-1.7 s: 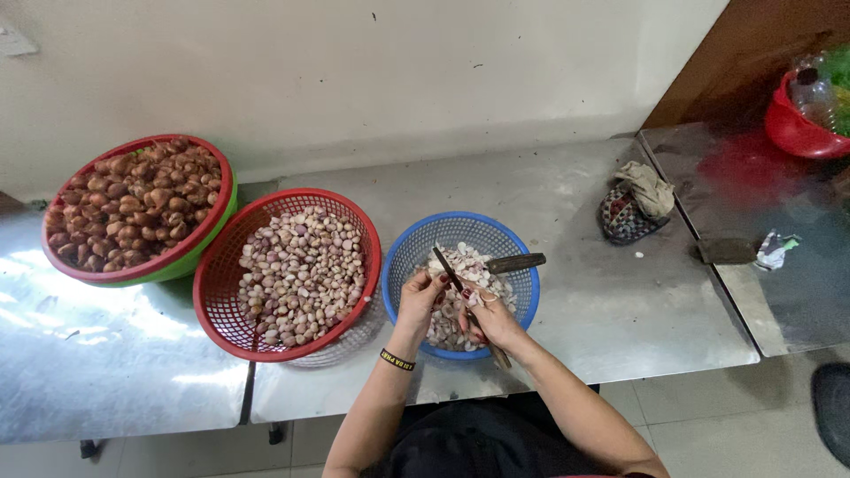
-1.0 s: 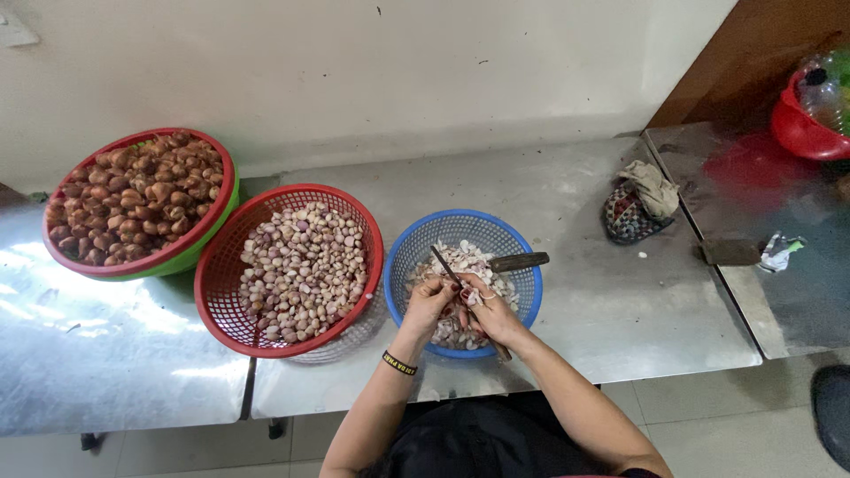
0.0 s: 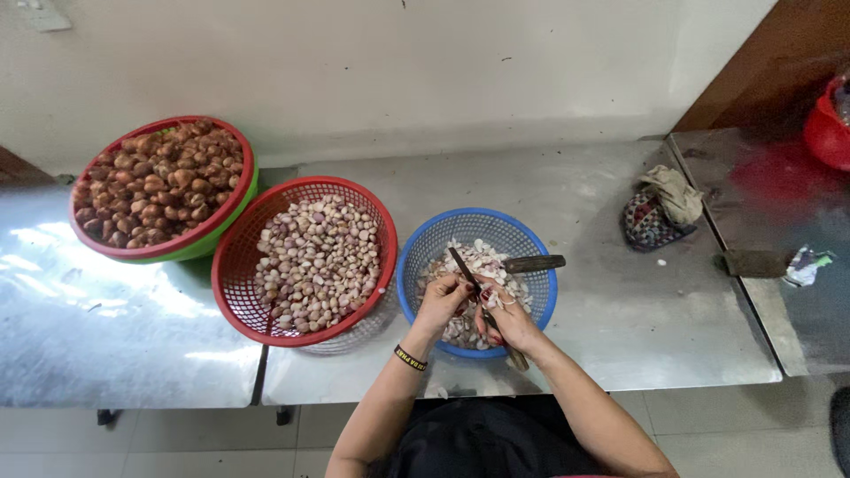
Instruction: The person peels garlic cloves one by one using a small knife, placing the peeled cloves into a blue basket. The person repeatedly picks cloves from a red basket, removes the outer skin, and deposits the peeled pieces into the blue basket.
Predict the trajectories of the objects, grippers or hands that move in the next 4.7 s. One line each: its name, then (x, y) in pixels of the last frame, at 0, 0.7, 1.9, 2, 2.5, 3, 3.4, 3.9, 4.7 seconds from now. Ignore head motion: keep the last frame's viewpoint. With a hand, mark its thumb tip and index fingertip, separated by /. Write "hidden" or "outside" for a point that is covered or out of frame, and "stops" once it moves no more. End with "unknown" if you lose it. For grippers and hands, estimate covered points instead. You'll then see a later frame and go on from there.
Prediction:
small knife with wooden handle: (483, 304) (493, 299) (472, 294) (470, 292) (474, 286) (472, 288) (469, 295) (466, 293) (476, 301)
left hand: (473, 279)/(473, 288) (389, 250)/(392, 245) (452, 277)/(458, 273) (452, 275)/(458, 273) (461, 283)/(463, 283) (461, 281)/(465, 282) (455, 273)/(458, 275) stops
right hand: (485, 295)/(473, 277) (488, 287)/(480, 274) (469, 306)/(467, 272) (471, 304)/(467, 269) (472, 295)/(468, 261) (474, 295)/(468, 266) (474, 312)/(463, 274) (470, 302)/(465, 277) (473, 291)/(462, 291)

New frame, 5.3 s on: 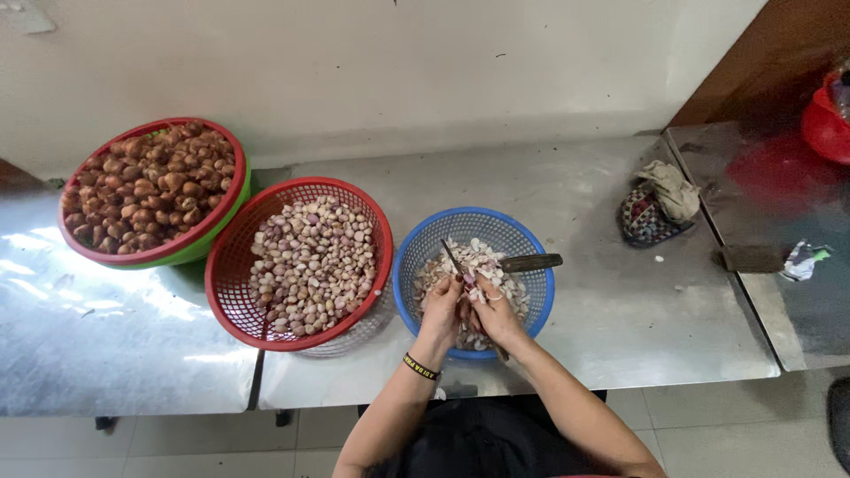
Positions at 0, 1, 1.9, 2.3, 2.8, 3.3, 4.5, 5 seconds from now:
small knife with wooden handle: (471, 293) (487, 304) (469, 292) (468, 293) (474, 298) stops
left hand: (460, 272)/(468, 279) (321, 264)/(316, 255) (453, 286)/(457, 289) (454, 281)/(456, 283) (464, 285)/(466, 285) (463, 282)/(467, 283) (455, 278)/(459, 274) (464, 292)/(467, 293)
right hand: (466, 290)/(462, 267) (480, 297)/(477, 272) (469, 306)/(465, 275) (469, 304)/(464, 277) (475, 304)/(470, 275) (481, 311)/(473, 283) (478, 305)/(466, 280) (475, 308)/(463, 280)

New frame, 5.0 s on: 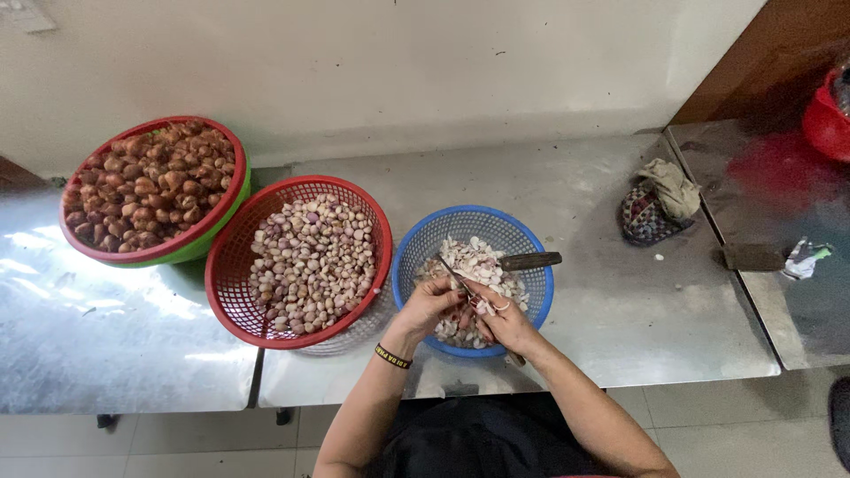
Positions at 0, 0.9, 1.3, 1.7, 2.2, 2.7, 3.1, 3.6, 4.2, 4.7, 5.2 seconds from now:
small knife with wooden handle: (474, 299) (482, 301) (488, 303) (491, 295) (464, 296) (468, 290) (468, 295) (470, 296) (476, 303) (482, 301) (493, 297)
left hand: (464, 291)/(467, 292) (472, 291)/(477, 291) (359, 255)/(358, 245) (332, 258)/(325, 255) (445, 278)/(452, 272) (457, 285)/(460, 287) (454, 277)/(457, 275) (453, 272)/(456, 272) (452, 271)/(456, 271) (466, 279)/(468, 281) (439, 280)/(441, 276)
right hand: (475, 307)/(462, 279) (484, 307)/(472, 280) (487, 300)/(482, 275) (491, 290)/(478, 280) (469, 311)/(463, 278) (473, 304)/(469, 272) (473, 314)/(467, 276) (475, 312)/(468, 279) (477, 304)/(467, 280) (482, 303)/(474, 275) (490, 287)/(478, 280)

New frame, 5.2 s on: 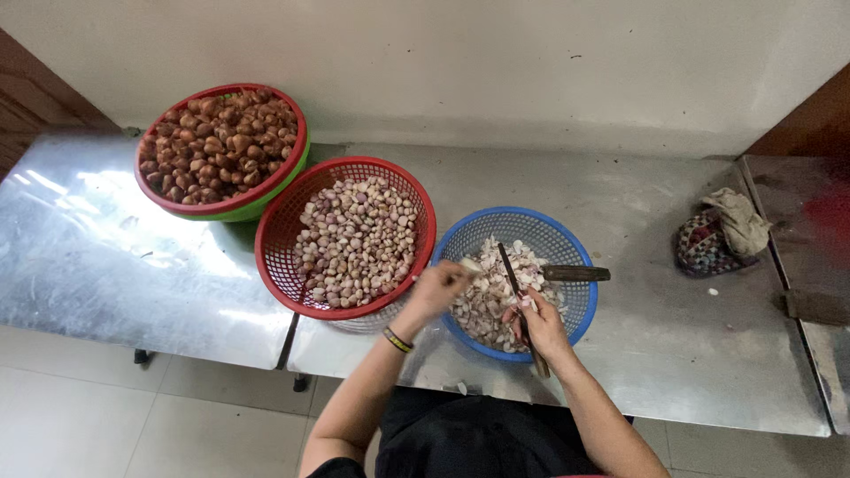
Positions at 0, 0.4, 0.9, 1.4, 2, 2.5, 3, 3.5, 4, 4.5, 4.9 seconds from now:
small knife with wooden handle: (522, 305) (519, 307) (504, 313) (496, 303) (498, 300) (502, 298) (499, 297) (501, 290) (511, 307) (511, 307) (511, 300)
garlic clove: hidden hidden (446, 257) (478, 277) (479, 272) (480, 270) (481, 276) (486, 281) (483, 270) (487, 276) (492, 282)
left hand: (471, 279)/(473, 276) (349, 248)/(350, 246) (449, 262)/(454, 257) (480, 285)/(486, 282) (482, 279)/(487, 277) (484, 274)/(488, 275) (486, 282)/(491, 284) (489, 283)/(492, 282) (485, 276)/(490, 272) (491, 281)/(495, 278) (499, 287)/(503, 283)
right hand: (521, 295)/(510, 286) (515, 296)/(507, 284) (496, 308)/(496, 278) (497, 321)/(499, 285) (501, 318)/(499, 282) (503, 312)/(499, 279) (503, 314)/(501, 275) (502, 300)/(500, 268) (511, 310)/(505, 281) (509, 309)/(503, 279) (511, 298)/(504, 273)

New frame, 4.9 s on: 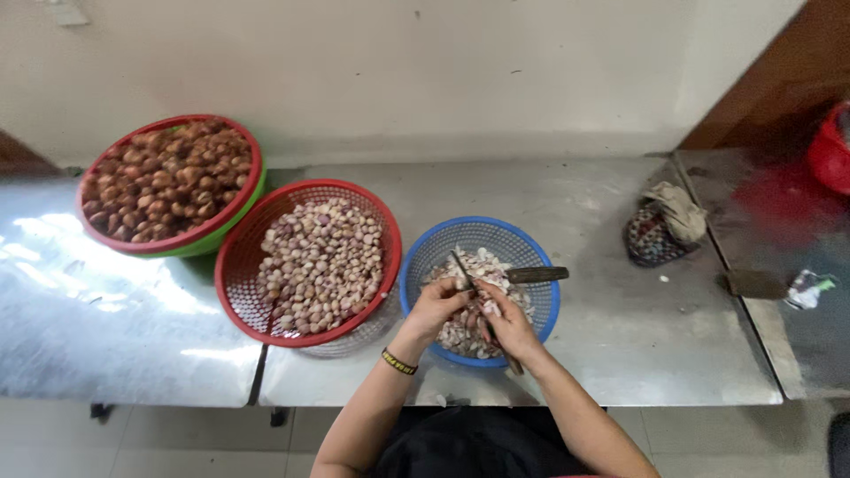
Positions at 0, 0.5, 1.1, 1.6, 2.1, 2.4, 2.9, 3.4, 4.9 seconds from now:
small knife with wooden handle: (483, 305) (498, 316) (492, 312) (491, 311) (487, 310) (478, 311) (468, 302) (469, 302) (472, 310)
garlic clove: hidden hidden hidden hidden hidden (390, 258) (446, 278) (449, 288) (454, 290)
left hand: (471, 294)/(474, 290) (315, 263)/(318, 263) (336, 260)/(327, 254) (346, 273)/(348, 259) (350, 274)/(348, 258) (393, 260)/(398, 253) (448, 285)/(454, 279) (452, 292)/(454, 294) (455, 293)/(457, 299)
right hand: (483, 304)/(475, 280) (490, 314)/(481, 289) (489, 310)/(480, 287) (488, 307)/(480, 286) (483, 307)/(475, 284) (474, 312)/(471, 281) (469, 320)/(464, 283) (471, 322)/(466, 281) (472, 314)/(467, 291)

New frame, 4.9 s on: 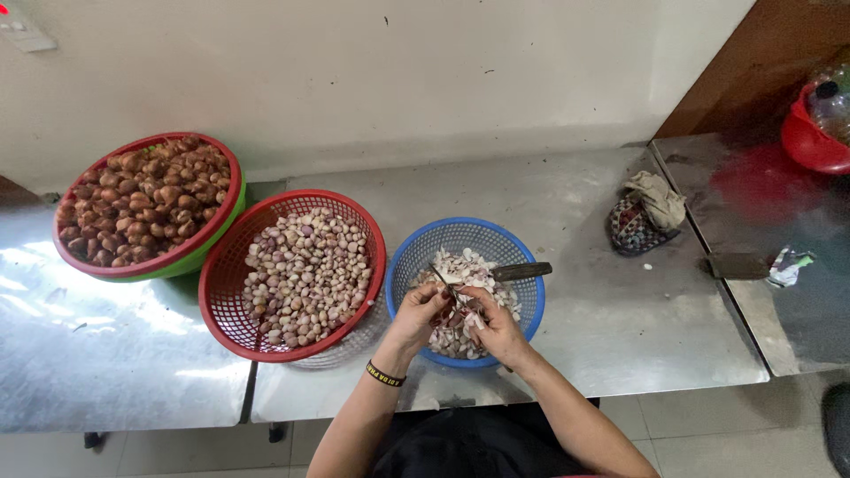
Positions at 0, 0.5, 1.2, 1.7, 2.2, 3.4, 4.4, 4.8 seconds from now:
small knife with wooden handle: (464, 309) (475, 313) (482, 307) (485, 308) (473, 312) (460, 303) (464, 295) (471, 308)
garlic clove: (445, 291) (444, 284) (463, 296) hidden hidden hidden hidden hidden
garlic clove: hidden hidden hidden hidden (400, 266) (440, 283) (449, 288) (445, 280)
left hand: (446, 294)/(449, 299) (447, 286)/(451, 284) (471, 297)/(475, 292) (322, 281)/(326, 271) (403, 267)/(408, 260) (443, 288)/(447, 279) (450, 289)/(456, 287) (446, 283)/(451, 275)
right hand: (464, 313)/(458, 291) (475, 310)/(463, 288) (481, 303)/(472, 281) (484, 298)/(473, 283) (469, 313)/(466, 285) (460, 321)/(458, 282) (463, 305)/(460, 270) (472, 315)/(461, 285)

